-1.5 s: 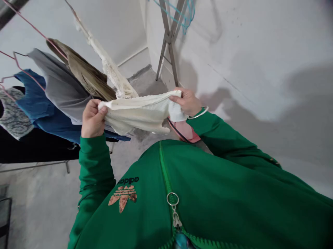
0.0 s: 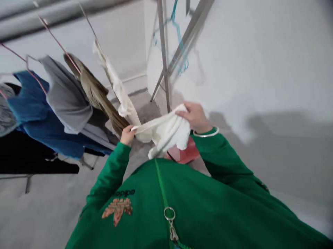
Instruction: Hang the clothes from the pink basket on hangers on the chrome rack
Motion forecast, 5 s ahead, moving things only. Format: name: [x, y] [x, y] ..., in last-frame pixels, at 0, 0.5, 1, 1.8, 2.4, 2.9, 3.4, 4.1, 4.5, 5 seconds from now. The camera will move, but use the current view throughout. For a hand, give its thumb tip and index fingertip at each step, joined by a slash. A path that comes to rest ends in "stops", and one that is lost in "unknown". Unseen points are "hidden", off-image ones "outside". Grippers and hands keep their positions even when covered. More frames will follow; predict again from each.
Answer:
white top: [164, 131] [142, 152] [135, 158] [147, 146] [147, 136] [138, 141] [153, 144] [141, 143] [141, 145] [141, 139]
light blue hanger: [173, 45] [173, 45] [171, 44] [180, 114] [179, 136] [160, 141] [157, 135] [139, 133] [133, 136] [132, 133]
left hand: [138, 129]/[138, 130] [144, 141]/[140, 146] [134, 144]/[132, 152] [146, 132]/[145, 135] [145, 126]/[145, 128] [160, 142]/[159, 138] [145, 134]/[147, 132] [131, 132]/[131, 130] [121, 136]/[123, 131] [124, 132]/[125, 129]
right hand: [173, 113]/[176, 114] [171, 84]/[170, 82] [179, 49]/[178, 49] [188, 111]/[185, 110] [189, 134]/[185, 135] [163, 138]/[162, 142] [168, 134]/[168, 129] [159, 145]/[156, 144] [169, 143]/[167, 141] [165, 130]/[162, 129]

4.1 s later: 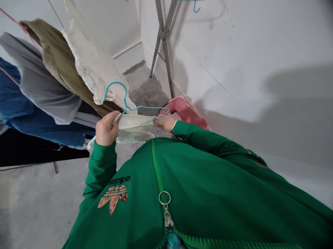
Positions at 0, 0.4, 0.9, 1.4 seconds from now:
white top: [135, 127] [135, 129] [134, 123] [145, 123]
light blue hanger: [127, 118] [123, 121] [121, 118] [136, 110]
left hand: [118, 117]/[120, 114] [112, 122]/[114, 116] [112, 118]/[114, 115] [120, 125]/[116, 116]
right hand: [156, 126]/[154, 125] [166, 123]/[164, 121] [160, 110]/[157, 108] [165, 102]/[162, 104]

